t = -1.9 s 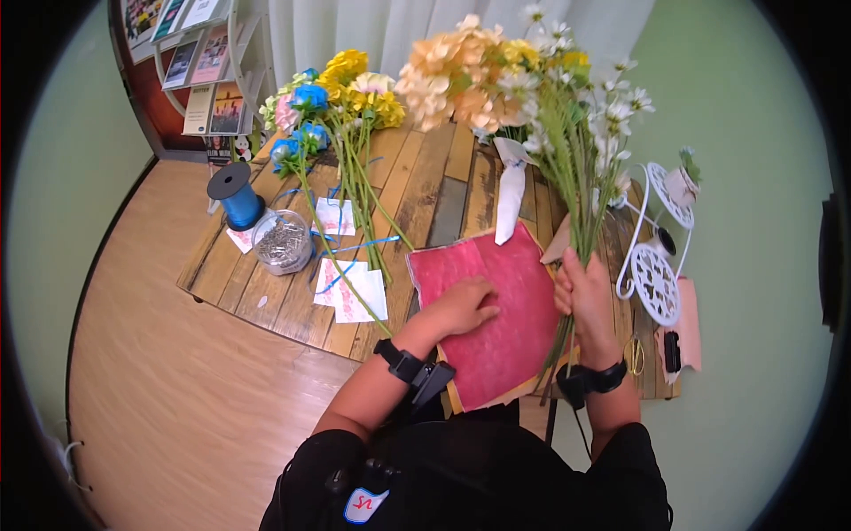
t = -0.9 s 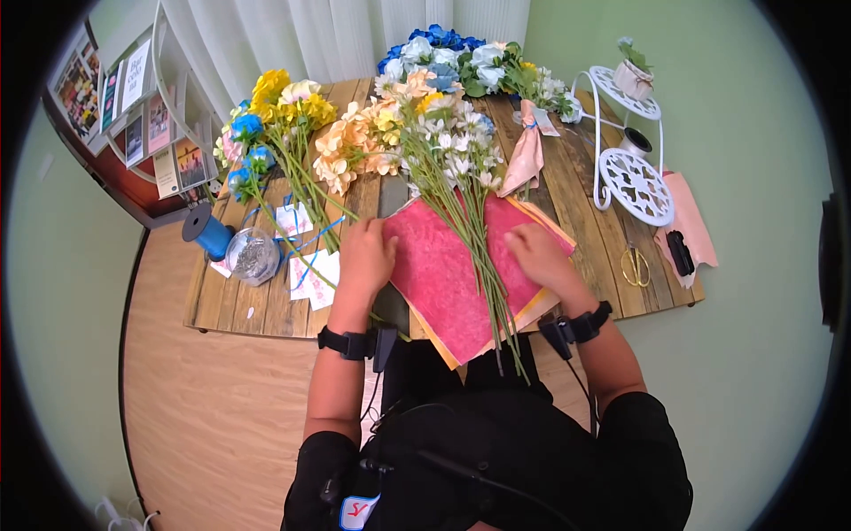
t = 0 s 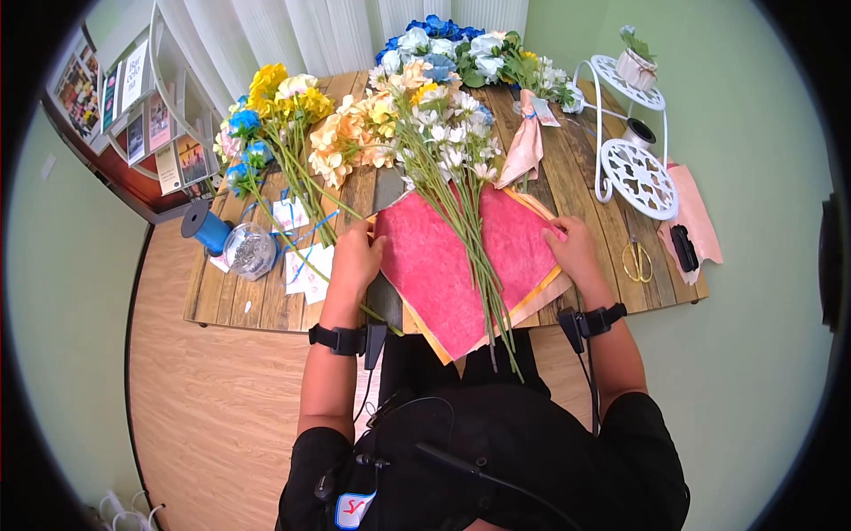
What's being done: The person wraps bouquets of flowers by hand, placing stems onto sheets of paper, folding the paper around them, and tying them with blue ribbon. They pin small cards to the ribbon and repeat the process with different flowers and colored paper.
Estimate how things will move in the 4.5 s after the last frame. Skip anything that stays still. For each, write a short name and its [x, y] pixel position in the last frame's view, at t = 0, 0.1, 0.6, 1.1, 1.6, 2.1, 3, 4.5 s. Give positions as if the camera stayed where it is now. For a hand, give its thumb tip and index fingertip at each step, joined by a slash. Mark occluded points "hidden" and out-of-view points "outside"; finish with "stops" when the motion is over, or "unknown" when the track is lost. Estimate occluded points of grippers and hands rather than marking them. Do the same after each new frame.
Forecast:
left hand: [381, 237]/[372, 228] [380, 237]/[372, 230] [395, 243]/[389, 230] [409, 256]/[397, 243] [414, 267]/[399, 245] [496, 255]/[439, 204] [431, 238]/[393, 210] [397, 242]/[369, 238]
right hand: [547, 232]/[553, 228] [549, 233]/[553, 226] [553, 256]/[542, 233] [551, 234]/[553, 236] [542, 238]/[535, 227] [520, 257]/[518, 245] [510, 265]/[512, 262] [523, 245]/[523, 239]

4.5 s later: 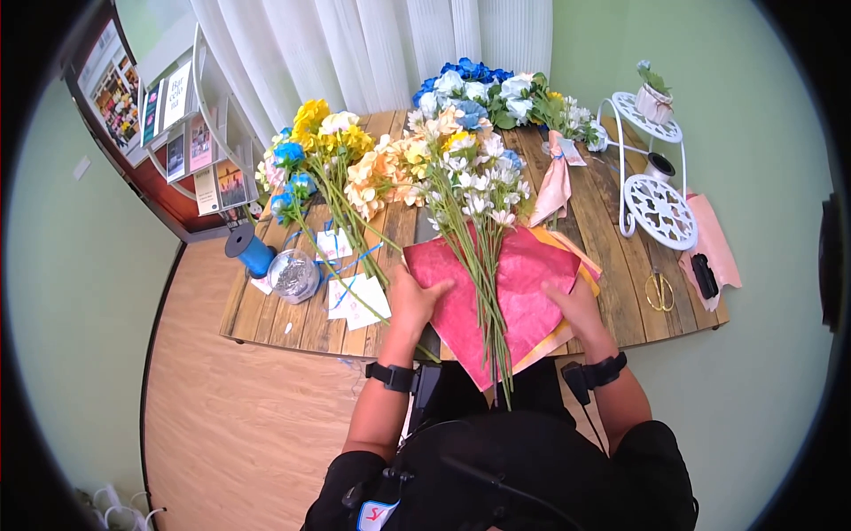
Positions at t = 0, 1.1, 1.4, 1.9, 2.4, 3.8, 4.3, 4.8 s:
pink wrapping paper sheet: [489, 295] [497, 294] [500, 296] [499, 315] [496, 321] [478, 317] [487, 315] [491, 317]
left hand: [438, 275]/[411, 270] [458, 298]/[419, 260] [513, 303]/[460, 257] [496, 300]/[461, 251] [423, 294]/[390, 283] [449, 269]/[445, 273] [519, 275]/[513, 273] [535, 319]/[531, 309]
right hand: [553, 278]/[553, 273] [548, 301]/[550, 289] [535, 318]/[539, 295] [535, 341]/[538, 317] [556, 307]/[560, 293] [465, 319]/[457, 299] [494, 372]/[482, 355] [509, 272]/[512, 275]

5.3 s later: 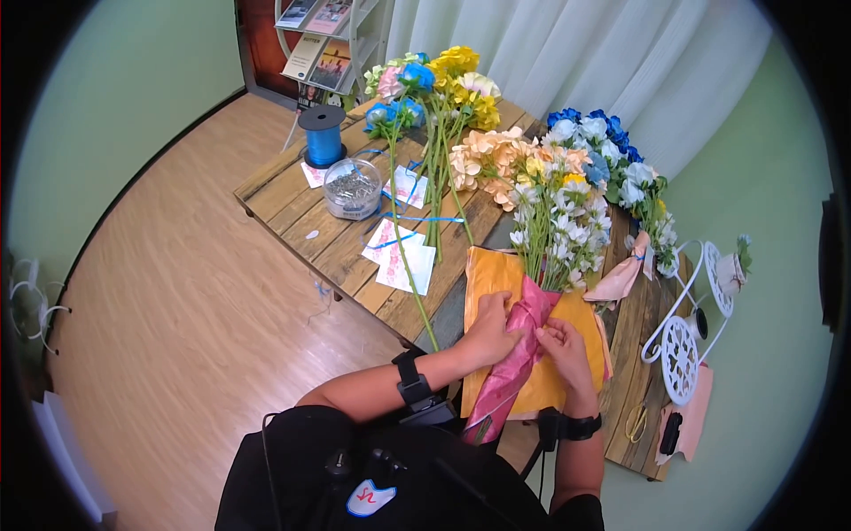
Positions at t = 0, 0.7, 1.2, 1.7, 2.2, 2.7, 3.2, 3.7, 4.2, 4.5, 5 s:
cut piece of blue ribbon: [425, 219] [425, 219] [463, 244] [513, 279] [509, 298] [506, 315] [535, 327] [550, 309] [552, 298] [542, 303] [544, 328]
left hand: [523, 328]/[510, 295] [518, 303]/[517, 279] [439, 212]/[445, 209] [525, 292]/[524, 296] [536, 308]/[531, 322] [522, 324]/[514, 317] [521, 326]/[533, 310] [541, 315]/[542, 313] [546, 314]/[547, 321] [544, 304]/[543, 316] [545, 319]/[541, 320]
right hand: [539, 329]/[543, 322] [524, 325]/[528, 305] [530, 325]/[526, 309] [537, 323]/[531, 309] [538, 322]/[538, 302] [530, 331]/[549, 325] [572, 341]/[575, 341] [555, 325]/[559, 326] [545, 299]/[548, 303] [563, 309]/[566, 302] [566, 318]/[562, 317]

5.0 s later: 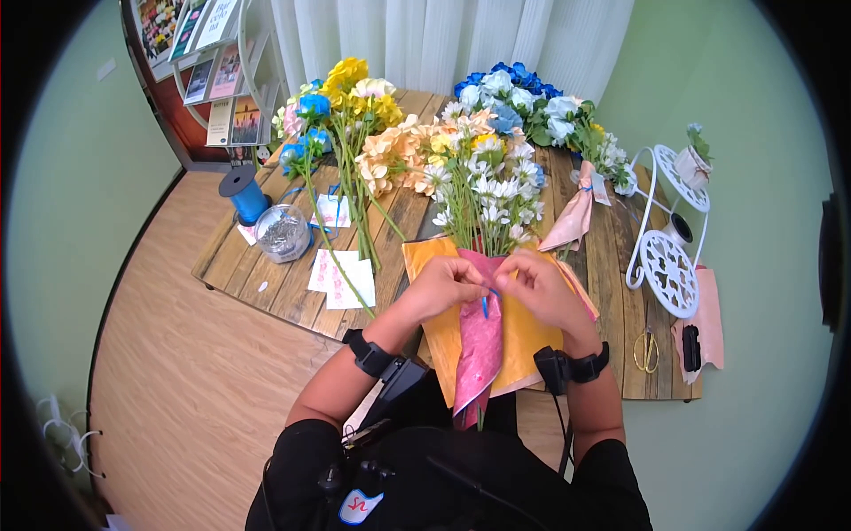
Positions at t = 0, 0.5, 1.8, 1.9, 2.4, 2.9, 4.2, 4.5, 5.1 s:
left hand: [487, 288]/[483, 291] [479, 284]/[480, 280] [475, 266]/[462, 270] [467, 271]/[453, 275] [470, 295]/[458, 283] [460, 299]/[461, 297] [478, 296]/[475, 299] [474, 284]/[480, 289] [475, 293]/[479, 289]
right hand: [503, 280]/[501, 280] [495, 264]/[493, 283] [514, 264]/[519, 273] [515, 269]/[521, 278] [505, 293]/[507, 280] [508, 296]/[505, 292] [501, 295]/[494, 295] stops

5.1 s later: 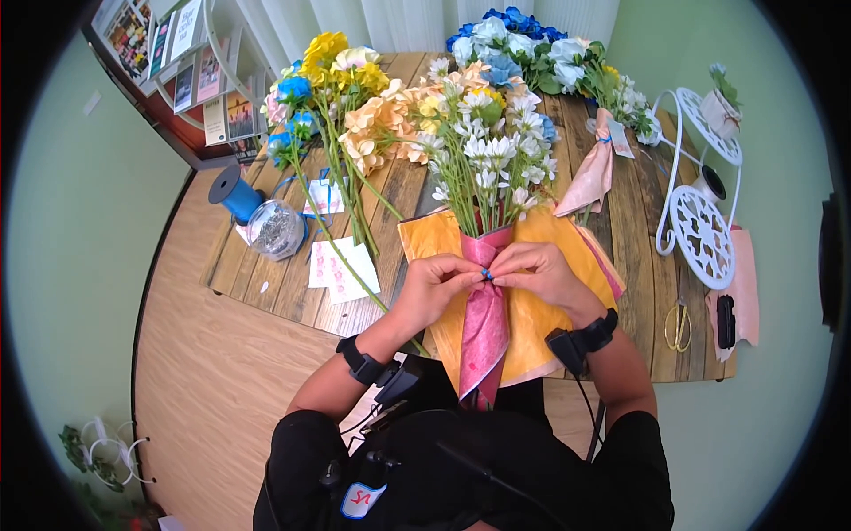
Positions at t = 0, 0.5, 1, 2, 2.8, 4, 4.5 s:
right hand: [500, 283]/[494, 277] [497, 276]/[502, 265] [495, 277]/[505, 267] [495, 279]/[494, 273] [498, 278]/[492, 270] [498, 262]/[500, 265] [500, 265]/[500, 266]

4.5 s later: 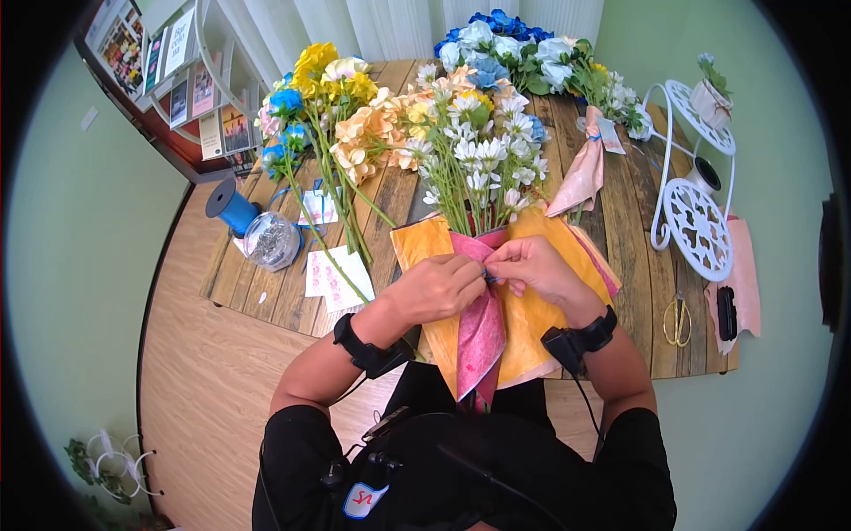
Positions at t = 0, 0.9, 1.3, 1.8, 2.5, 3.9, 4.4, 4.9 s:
small white card with pink print: [320, 271] [320, 271] [320, 271] [320, 271] [311, 280] [464, 256] hidden hidden
left hand: [467, 292]/[473, 281] [456, 294]/[458, 285] [455, 294]/[460, 285] [434, 265]/[438, 254] [336, 261]/[335, 248] [458, 235]/[459, 222] [454, 238]/[460, 220] [465, 212]/[471, 205]
right hand: [491, 268]/[491, 269] [500, 274]/[502, 273] [501, 275]/[507, 274] [509, 242]/[510, 243] [514, 236]/[515, 238] [368, 166]/[368, 160] [280, 233]/[279, 232] [270, 234]/[272, 227]

